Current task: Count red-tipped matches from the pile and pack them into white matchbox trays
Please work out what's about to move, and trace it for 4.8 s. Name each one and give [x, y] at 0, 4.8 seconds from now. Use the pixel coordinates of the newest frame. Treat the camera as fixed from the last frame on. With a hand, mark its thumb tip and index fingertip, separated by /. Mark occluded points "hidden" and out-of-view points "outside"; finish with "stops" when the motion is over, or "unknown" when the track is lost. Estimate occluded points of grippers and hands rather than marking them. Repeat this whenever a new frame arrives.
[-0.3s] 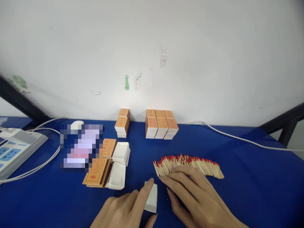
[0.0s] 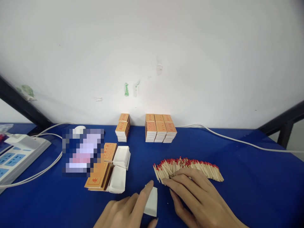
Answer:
right hand: [177, 188]/[164, 183] [172, 193]/[163, 198]

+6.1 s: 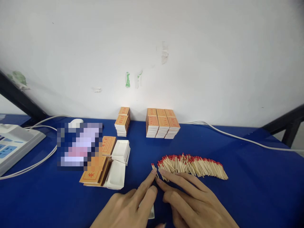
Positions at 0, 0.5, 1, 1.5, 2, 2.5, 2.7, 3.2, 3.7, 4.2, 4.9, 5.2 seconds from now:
left hand: [152, 212]/[156, 196] [151, 213]/[155, 197] [151, 213]/[157, 194] [150, 210]/[157, 194] [155, 215]/[157, 195] [159, 218]/[156, 200] [157, 218]/[155, 199] [155, 214]/[157, 199] [153, 211]/[155, 202] [150, 213]/[156, 203] stops
right hand: [174, 196]/[164, 201] [173, 194]/[162, 196] [176, 195]/[163, 194] [177, 194]/[160, 193] [178, 194]/[162, 193] [180, 191]/[166, 187] [181, 191]/[165, 184] [175, 193]/[160, 183] [176, 191]/[161, 184] [176, 192]/[165, 192] [175, 192]/[161, 192] [173, 194]/[162, 193]

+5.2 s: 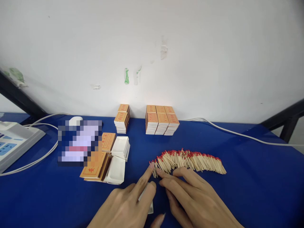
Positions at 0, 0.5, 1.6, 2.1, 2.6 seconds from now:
left hand: [148, 205]/[155, 195] [150, 203]/[155, 194] [153, 203]/[153, 193] [156, 204]/[154, 192] [153, 203]/[153, 191]
right hand: [172, 187]/[161, 187] [175, 185]/[161, 182] [174, 190]/[161, 192] [172, 195]/[161, 197] [174, 191]/[160, 190]

